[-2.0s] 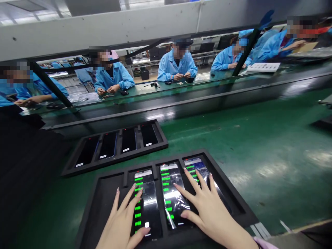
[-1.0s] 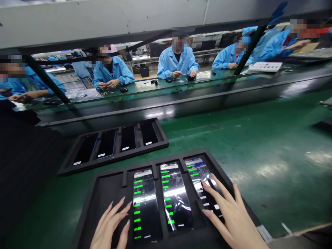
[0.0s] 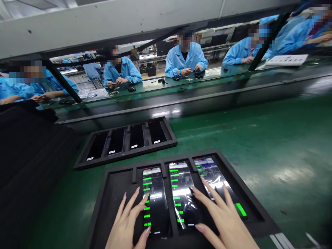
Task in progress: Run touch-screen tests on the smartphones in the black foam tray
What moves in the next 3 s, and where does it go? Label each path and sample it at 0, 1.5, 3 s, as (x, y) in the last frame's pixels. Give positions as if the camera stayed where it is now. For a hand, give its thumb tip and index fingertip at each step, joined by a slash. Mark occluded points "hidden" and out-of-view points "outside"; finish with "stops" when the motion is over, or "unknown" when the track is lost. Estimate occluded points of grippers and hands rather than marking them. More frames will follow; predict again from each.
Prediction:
left hand: (143, 222)/(148, 203) (157, 176)/(155, 169) (142, 172)/(141, 165)
right hand: (199, 217)/(195, 190) (203, 175)/(207, 156) (176, 183)/(179, 161)

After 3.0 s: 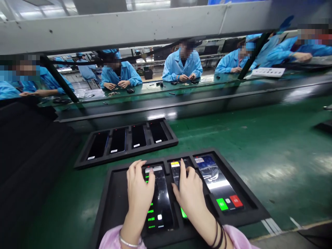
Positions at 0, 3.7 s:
right hand: (178, 180)/(181, 158) (195, 212)/(188, 192)

